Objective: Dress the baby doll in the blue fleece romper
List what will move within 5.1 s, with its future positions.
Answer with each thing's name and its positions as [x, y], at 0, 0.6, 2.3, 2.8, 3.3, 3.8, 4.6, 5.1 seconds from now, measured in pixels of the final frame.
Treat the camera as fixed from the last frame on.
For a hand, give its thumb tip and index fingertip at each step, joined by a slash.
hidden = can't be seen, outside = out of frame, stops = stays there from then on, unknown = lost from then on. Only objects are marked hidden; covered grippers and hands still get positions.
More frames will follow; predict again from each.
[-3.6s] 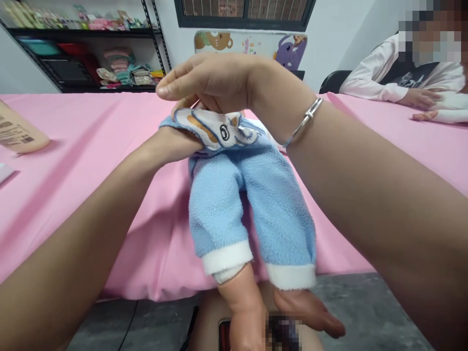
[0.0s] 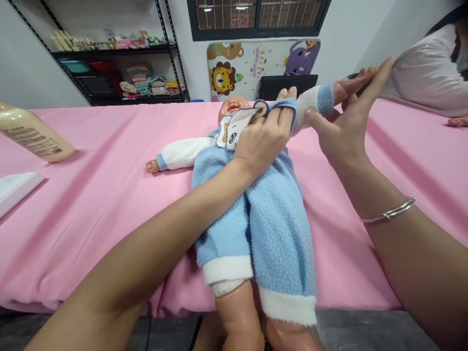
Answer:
blue fleece romper: [256, 195] [254, 193] hidden [244, 183] [244, 182] [248, 182] [244, 181] [244, 180]
left hand: [279, 122]/[290, 101] [271, 126]/[279, 108] [301, 92]/[276, 15] [214, 138]/[212, 140] [217, 156]/[203, 171] [202, 174]/[205, 172] [213, 137]/[206, 141] [211, 143]/[208, 143]

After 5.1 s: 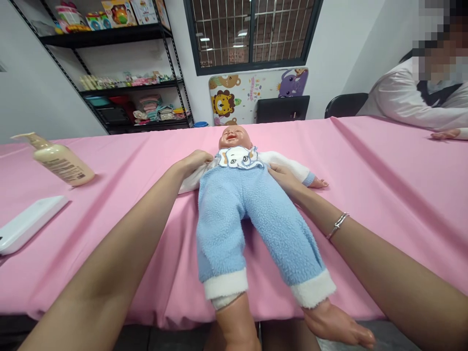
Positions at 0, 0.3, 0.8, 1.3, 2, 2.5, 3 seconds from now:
baby doll in white top: [238, 180] [239, 181] [248, 181] stops
blue fleece romper: [244, 197] [244, 197] [253, 198] [248, 194] [247, 193] [247, 197] [248, 197]
left hand: [212, 165]/[210, 165] [215, 162]/[221, 162] [221, 168]/[218, 173] [220, 175]/[216, 179] [211, 170]/[207, 177] [210, 168]/[206, 178] [212, 172]/[206, 183]
right hand: [258, 167]/[257, 167] [263, 161]/[261, 164] [271, 161]/[279, 179] [272, 163]/[279, 175] [212, 276]/[225, 262] [203, 320]/[213, 324] [233, 316]/[234, 327]

